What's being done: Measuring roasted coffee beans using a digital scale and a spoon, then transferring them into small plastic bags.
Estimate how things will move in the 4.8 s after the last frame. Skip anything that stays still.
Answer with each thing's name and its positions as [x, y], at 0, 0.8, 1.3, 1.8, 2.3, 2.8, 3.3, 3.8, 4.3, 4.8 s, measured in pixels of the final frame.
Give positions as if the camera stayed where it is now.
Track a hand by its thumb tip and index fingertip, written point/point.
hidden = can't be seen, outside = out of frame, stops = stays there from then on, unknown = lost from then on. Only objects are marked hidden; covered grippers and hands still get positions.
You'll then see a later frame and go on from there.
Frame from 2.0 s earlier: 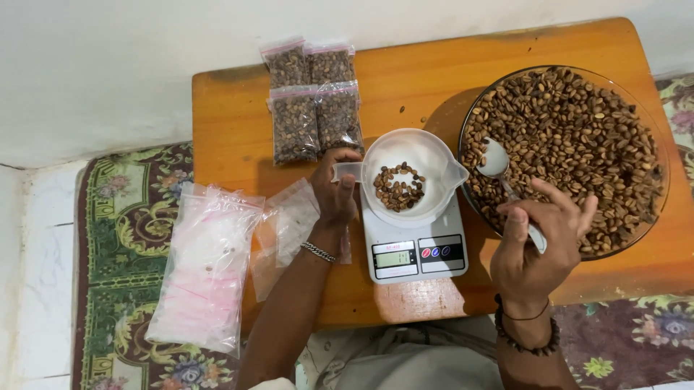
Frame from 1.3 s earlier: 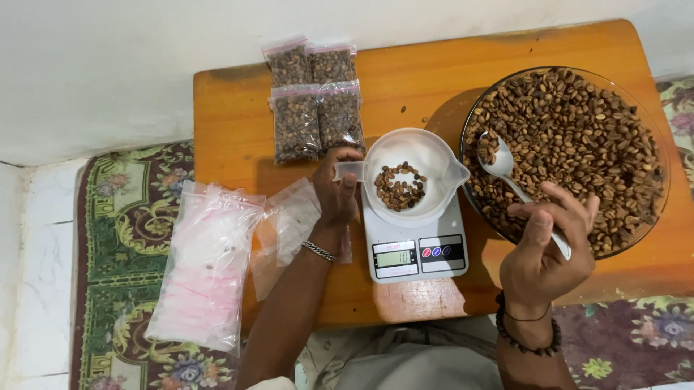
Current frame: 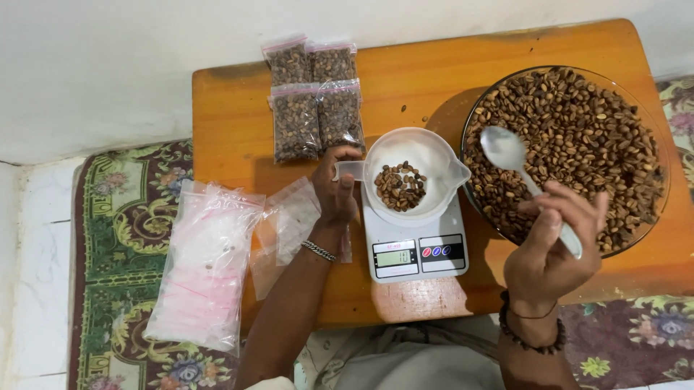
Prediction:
metal spoon: [527, 181] [522, 196] [490, 204] [475, 206] [521, 209] [511, 204] [513, 192] [506, 198] [486, 201] [531, 180]
right hand: [555, 207]/[536, 201] [562, 212]/[539, 212] [533, 233]/[514, 224] [512, 237]/[492, 233] [565, 251]/[533, 235] [528, 218]/[513, 226] [542, 206]/[522, 209] [550, 229]/[529, 219] [522, 230]/[497, 224] [559, 205]/[544, 198]

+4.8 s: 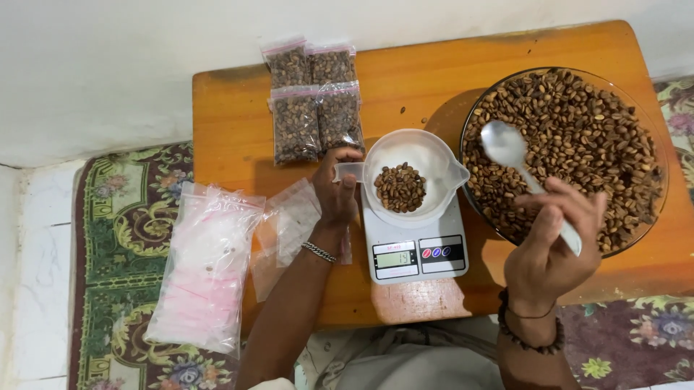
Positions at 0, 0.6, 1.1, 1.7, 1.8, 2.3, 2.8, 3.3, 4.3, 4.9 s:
metal spoon: [528, 179] [504, 184] [519, 190] [475, 203] [491, 197] [506, 185] [524, 186] [456, 209] [512, 192] [519, 193]
right hand: [556, 204]/[541, 197] [523, 194]/[507, 200] [556, 211]/[539, 206] [501, 230]/[484, 226] [524, 226]/[506, 220] [528, 196]/[512, 202] [558, 200]/[542, 198] [478, 238]/[467, 237] [539, 195]/[526, 197] [567, 220]/[544, 211]

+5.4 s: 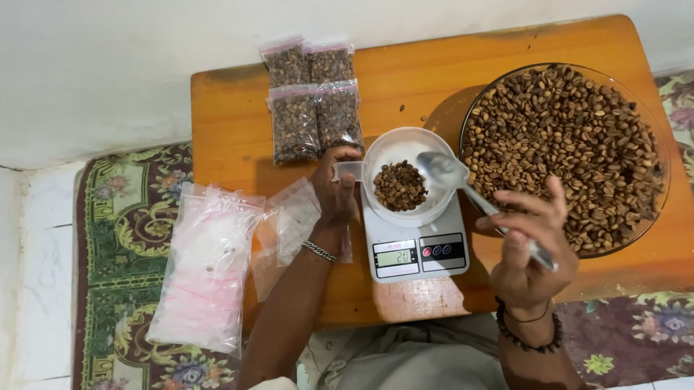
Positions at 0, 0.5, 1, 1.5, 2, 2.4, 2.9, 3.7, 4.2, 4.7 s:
metal spoon: [479, 200] [545, 137] [527, 172] [507, 183] [505, 185] [517, 182] [484, 191] [518, 182] [524, 189] [486, 196]
right hand: [515, 227]/[499, 221] [546, 161]/[547, 144] [541, 188]/[524, 189] [521, 190]/[511, 199] [525, 190]/[510, 198] [547, 193]/[530, 192] [506, 215]/[485, 215] [545, 191]/[519, 204] [564, 200]/[539, 196] [507, 220]/[494, 216]

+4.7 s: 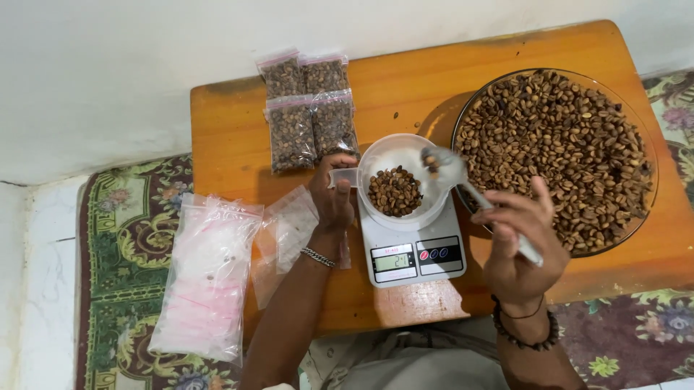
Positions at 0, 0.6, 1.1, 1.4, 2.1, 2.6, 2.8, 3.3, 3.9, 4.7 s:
metal spoon: [478, 197] [523, 179] [513, 189] [523, 189] [485, 203] [481, 200] [521, 209] [516, 213] [507, 191] [490, 193]
right hand: [499, 220]/[487, 217] [539, 184]/[524, 192] [541, 190]/[529, 193] [565, 198]/[542, 197] [525, 218]/[499, 217] [511, 228]/[495, 224] [554, 226]/[531, 223] [551, 215]/[527, 222] [537, 200]/[526, 195] [511, 217]/[496, 216]

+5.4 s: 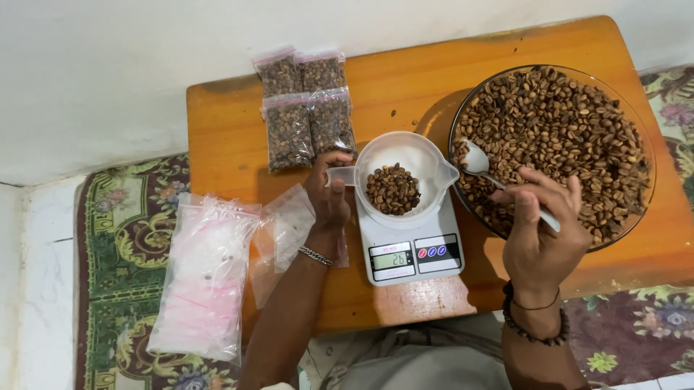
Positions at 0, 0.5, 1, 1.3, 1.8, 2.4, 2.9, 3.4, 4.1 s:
metal spoon: [500, 185] [502, 191] [470, 198] [537, 213] [506, 193] [516, 182] [482, 198] [472, 196] [497, 177]
right hand: [522, 186]/[508, 193] [542, 212]/[520, 203] [490, 219]/[475, 216] [594, 223]/[562, 221] [529, 190]/[513, 198] [552, 193]/[532, 189] [519, 217]/[496, 208] [500, 218]/[479, 212] [506, 189]/[496, 195]

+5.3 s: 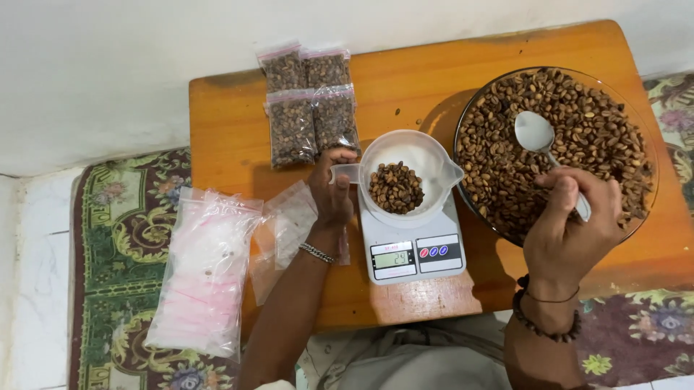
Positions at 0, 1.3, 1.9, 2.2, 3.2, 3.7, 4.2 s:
metal spoon: [553, 161] [486, 192] [524, 212] [497, 183] [494, 193] [471, 200] [533, 166]
right hand: [569, 174]/[554, 176] [520, 220]/[498, 218] [566, 219]/[534, 231] [510, 190]/[502, 195] [529, 218]/[511, 210] [498, 226]/[472, 220] [542, 179]/[536, 177]

